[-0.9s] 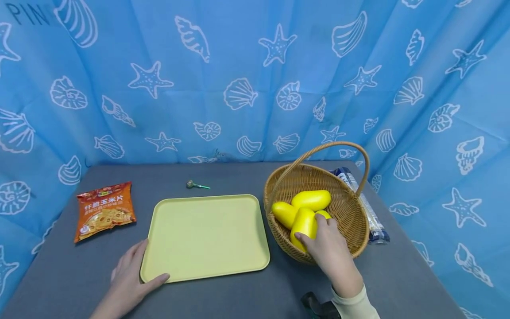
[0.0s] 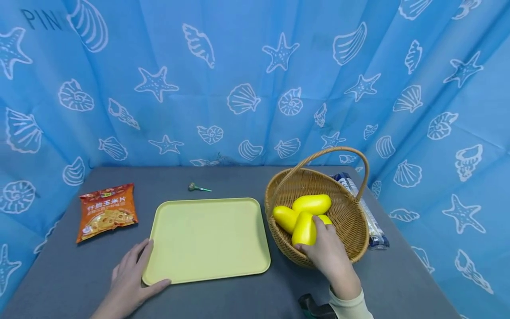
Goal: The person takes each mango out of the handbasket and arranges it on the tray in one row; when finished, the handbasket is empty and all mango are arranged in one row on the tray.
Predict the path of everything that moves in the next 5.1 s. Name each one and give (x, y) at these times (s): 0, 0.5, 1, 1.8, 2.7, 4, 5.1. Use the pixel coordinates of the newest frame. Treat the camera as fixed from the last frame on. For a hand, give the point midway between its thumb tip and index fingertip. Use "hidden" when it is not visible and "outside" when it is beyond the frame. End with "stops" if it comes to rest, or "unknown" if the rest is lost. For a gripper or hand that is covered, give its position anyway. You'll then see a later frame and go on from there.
yellow mango: (304, 232) (308, 230) (319, 224) (273, 224) (186, 219) (167, 220) (167, 221)
right hand: (310, 231) (314, 228) (324, 222) (276, 224) (189, 216) (172, 216) (173, 215)

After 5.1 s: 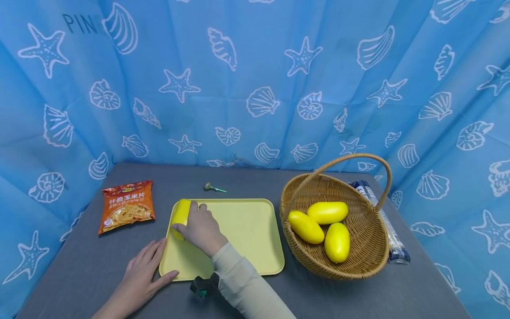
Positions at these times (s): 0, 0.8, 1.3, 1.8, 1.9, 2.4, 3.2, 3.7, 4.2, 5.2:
yellow mango: (306, 227) (306, 227) (306, 227) (306, 227) (306, 227) (306, 228) (305, 227) (309, 225) (324, 221) (294, 237)
right hand: (189, 214) (237, 237) (304, 235) (314, 219) (313, 220) (311, 224) (307, 222) (311, 220) (328, 215) (301, 233)

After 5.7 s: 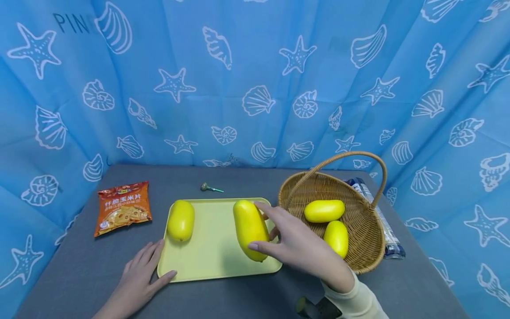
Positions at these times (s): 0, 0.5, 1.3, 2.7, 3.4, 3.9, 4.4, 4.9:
yellow mango: (251, 229) (224, 219) (209, 217) stops
right hand: (256, 224) (228, 212) (215, 210) (218, 219) (216, 220) (223, 219) (274, 226) (329, 223)

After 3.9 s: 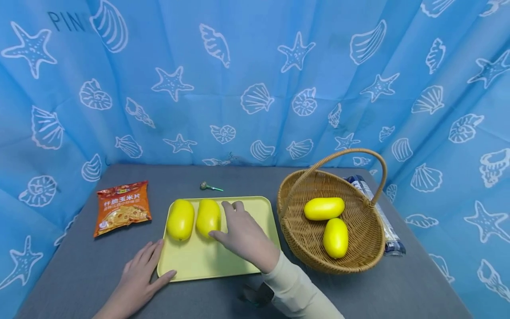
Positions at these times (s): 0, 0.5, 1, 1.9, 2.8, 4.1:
yellow mango: (335, 237) (335, 237) (335, 237) (334, 238) (340, 241) (300, 228)
right hand: (223, 218) (273, 224) (329, 221) (337, 229) (343, 232) (306, 226)

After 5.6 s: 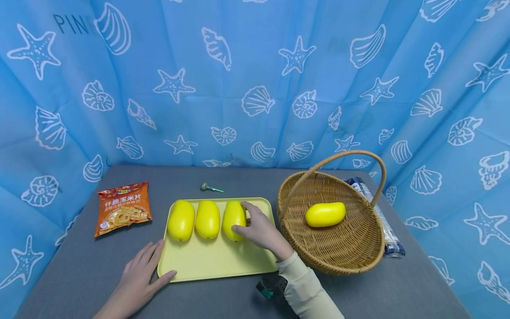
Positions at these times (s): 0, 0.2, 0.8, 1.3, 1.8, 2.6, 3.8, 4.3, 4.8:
yellow mango: (325, 214) (325, 214) (325, 214) (325, 214) (325, 214) (325, 214) (324, 215) (322, 216) (312, 222)
right hand: (242, 214) (241, 214) (242, 217) (241, 216) (241, 216) (242, 217) (334, 202) (331, 202) (315, 214)

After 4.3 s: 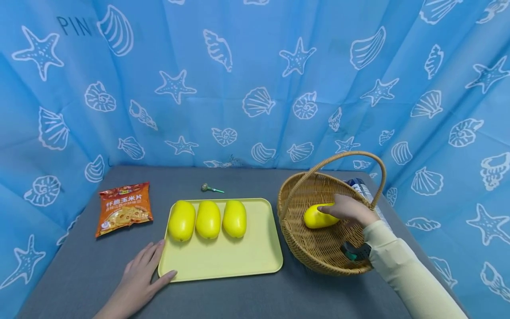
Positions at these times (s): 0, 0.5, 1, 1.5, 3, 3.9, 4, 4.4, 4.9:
yellow mango: (322, 216) (312, 223) (311, 225) (310, 225) (320, 217) (310, 233) (303, 234) (273, 237) (257, 228)
right hand: (331, 202) (315, 215) (316, 218) (310, 219) (321, 215) (313, 232) (307, 233) (276, 238) (257, 230)

